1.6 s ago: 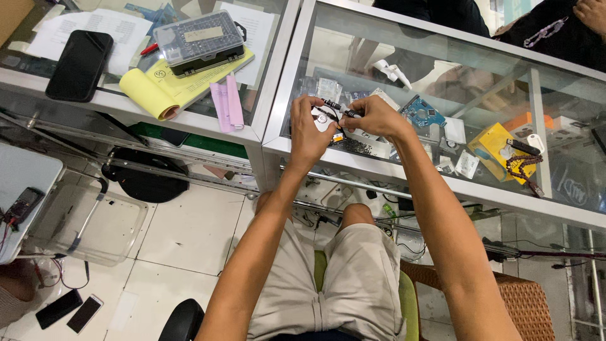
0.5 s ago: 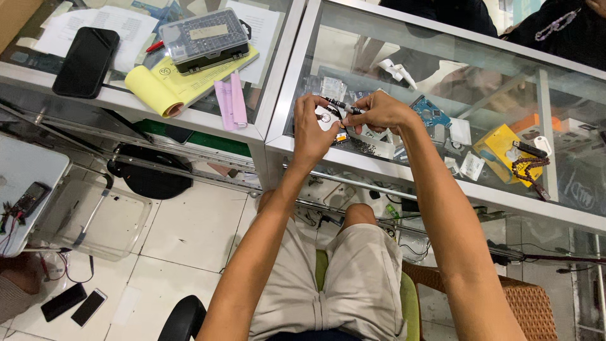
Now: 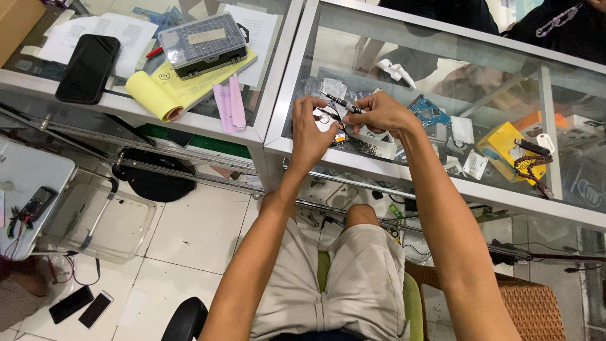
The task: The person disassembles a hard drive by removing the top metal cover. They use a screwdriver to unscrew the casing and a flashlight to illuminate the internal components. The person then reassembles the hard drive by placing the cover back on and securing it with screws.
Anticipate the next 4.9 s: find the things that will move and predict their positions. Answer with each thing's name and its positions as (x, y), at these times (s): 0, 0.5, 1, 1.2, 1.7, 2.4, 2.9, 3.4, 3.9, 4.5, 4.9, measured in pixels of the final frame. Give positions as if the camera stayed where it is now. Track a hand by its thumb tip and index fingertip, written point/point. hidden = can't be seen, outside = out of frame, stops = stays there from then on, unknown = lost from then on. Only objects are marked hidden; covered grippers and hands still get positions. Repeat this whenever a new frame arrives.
black and silver screwdriver: (356, 110) (373, 89) (385, 112) (381, 100) (396, 102) (377, 100) (376, 101) (362, 99) (357, 98) (358, 105) (359, 103)
left hand: (335, 125)/(323, 109) (336, 125)/(331, 106) (340, 114)/(340, 107) (342, 113)/(342, 111) (330, 121)/(340, 116) (332, 124)/(342, 122) (332, 126)/(342, 124) (331, 126)/(343, 118) (351, 122)/(351, 115) (325, 121)/(334, 96) (321, 119)/(331, 96)
right hand: (344, 123)/(349, 123) (377, 94)/(367, 90) (384, 114)/(388, 105) (380, 98)/(385, 92) (398, 100)/(391, 96) (379, 100)/(373, 98) (376, 100)/(372, 99) (352, 101)/(356, 100) (343, 106)/(361, 107) (352, 87)/(372, 90) (346, 90)/(383, 93)

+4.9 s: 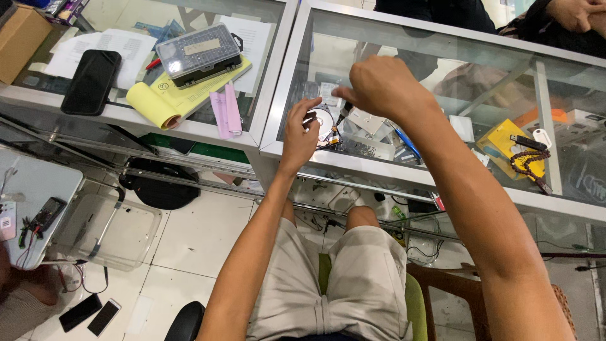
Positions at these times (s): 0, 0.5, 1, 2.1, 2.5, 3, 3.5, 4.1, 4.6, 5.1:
left hand: (312, 122)/(322, 99) (308, 121)/(320, 102) (322, 126)/(334, 130) (321, 127)/(333, 130) (321, 127)/(334, 129) (321, 125)/(334, 129) (311, 125)/(316, 103) (324, 131)/(320, 111) (324, 132)/(322, 133) (325, 133)/(322, 131)
right hand: (335, 93)/(371, 94) (351, 105)/(351, 93) (339, 95)/(368, 96) (336, 93)/(367, 94) (332, 94)/(366, 94) (347, 108)/(352, 91) (348, 106)/(351, 98) (351, 107)/(360, 105) (350, 108)/(356, 101) (349, 108)/(356, 100)

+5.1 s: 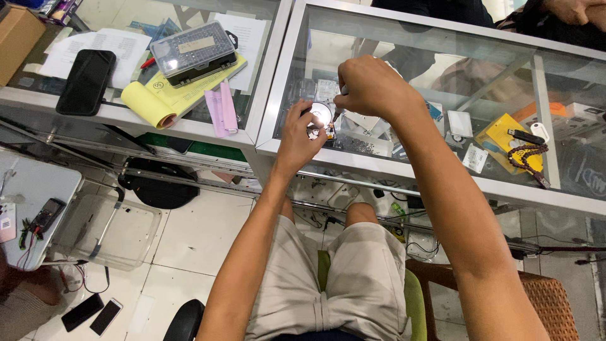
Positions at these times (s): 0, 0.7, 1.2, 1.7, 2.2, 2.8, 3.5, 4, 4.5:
black and silver screwdriver: (342, 100) (342, 101) (340, 100) (349, 100) (443, 117) (464, 130) (457, 129) stops
hard drive body with platter: (319, 122) (320, 122) (319, 121) (319, 122) (319, 123) (319, 121) (339, 106) (332, 109) (323, 99)
left hand: (322, 130)/(319, 128) (322, 128)/(318, 128) (321, 128)/(314, 106) (315, 120)/(315, 111) (311, 116)/(295, 98) (314, 144)/(313, 88) (342, 134)/(321, 72) (313, 107)/(315, 96) (305, 101)/(303, 89)
right hand: (344, 104)/(352, 96) (348, 102)/(351, 95) (347, 101)/(355, 99) (343, 101)/(355, 95) (452, 126)/(451, 110) (460, 145)/(476, 130) (362, 119)/(359, 108) (354, 120)/(353, 110) (396, 106)/(406, 97)

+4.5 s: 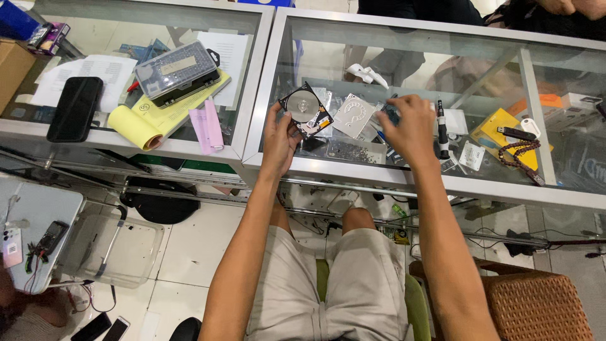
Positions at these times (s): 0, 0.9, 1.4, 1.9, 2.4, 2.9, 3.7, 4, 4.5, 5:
silver metal hard drive cover: (353, 116) (351, 100) (342, 103) (340, 104) (341, 108) (346, 99) (344, 114) (340, 117) (338, 110) (351, 95)
left hand: (288, 114)/(285, 102) (276, 113)/(274, 103) (275, 113)/(274, 102) (280, 113)/(277, 99) stops
right hand: (378, 113)/(387, 103) (357, 100)/(365, 91) (362, 122)/(355, 117) (328, 120)/(351, 98) (339, 116)/(357, 80) (351, 100)/(356, 94) (336, 108)/(331, 93) (335, 106)/(331, 91) (326, 128)/(349, 97) (345, 114)/(371, 66)

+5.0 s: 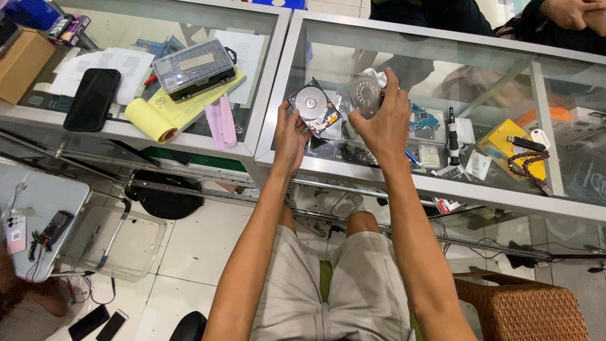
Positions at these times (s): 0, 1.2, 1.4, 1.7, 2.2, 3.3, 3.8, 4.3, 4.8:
silver metal hard drive cover: (365, 98) (320, 110) (320, 109) (319, 108) (314, 105) (320, 105) (313, 106) (319, 108) (320, 108)
thin blue-handled tool: (411, 156) (411, 156) (411, 156) (411, 156) (411, 156) (411, 156) (411, 156) (404, 141) (438, 121)
left hand: (295, 112)/(293, 101) (307, 115)/(301, 96) (307, 115)/(301, 96) (306, 115)/(299, 97) (298, 113)/(291, 98) (316, 112)/(316, 109) (310, 109)/(307, 102) (317, 113)/(314, 103) (319, 112)/(317, 103)
right hand: (360, 116)/(389, 70) (317, 126)/(334, 91) (318, 127)/(335, 91) (317, 127)/(335, 93) (321, 119)/(344, 87) (336, 109)/(335, 125) (427, 113)/(422, 113) (399, 142)/(405, 144) (435, 122)/(435, 122)

